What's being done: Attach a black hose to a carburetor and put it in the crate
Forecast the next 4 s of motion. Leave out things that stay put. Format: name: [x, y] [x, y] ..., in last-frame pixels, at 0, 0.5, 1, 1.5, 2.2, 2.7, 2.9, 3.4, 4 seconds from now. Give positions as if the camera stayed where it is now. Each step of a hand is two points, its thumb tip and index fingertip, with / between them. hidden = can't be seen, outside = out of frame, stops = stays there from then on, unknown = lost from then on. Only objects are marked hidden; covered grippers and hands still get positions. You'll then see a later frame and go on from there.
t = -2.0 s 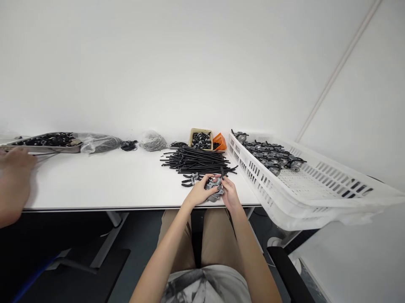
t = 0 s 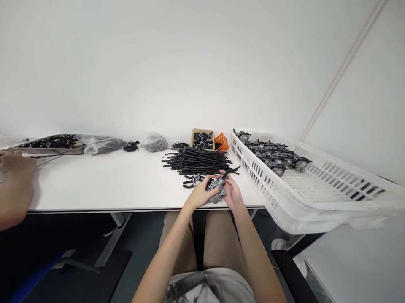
gray metal carburetor: [216, 190] [216, 190] [216, 189] [216, 191] [206, 186] [203, 183] [201, 180] [204, 183] [206, 185]
long black hose: hidden hidden hidden hidden [196, 162] [233, 146] [235, 184] [269, 211] [256, 224]
left hand: [219, 189]/[218, 178] [218, 188]/[217, 178] [218, 187]/[217, 178] [217, 184]/[216, 176] [202, 174]/[207, 176] [195, 170]/[205, 176] [193, 170]/[204, 174] [201, 174]/[203, 170] [204, 177]/[205, 172]
right hand: [225, 179]/[222, 173] [223, 179]/[222, 176] [224, 179]/[222, 174] [221, 180]/[222, 171] [197, 159]/[200, 157] [234, 145]/[237, 135] [230, 172]/[233, 160] [247, 197]/[239, 199] [219, 193]/[216, 198]

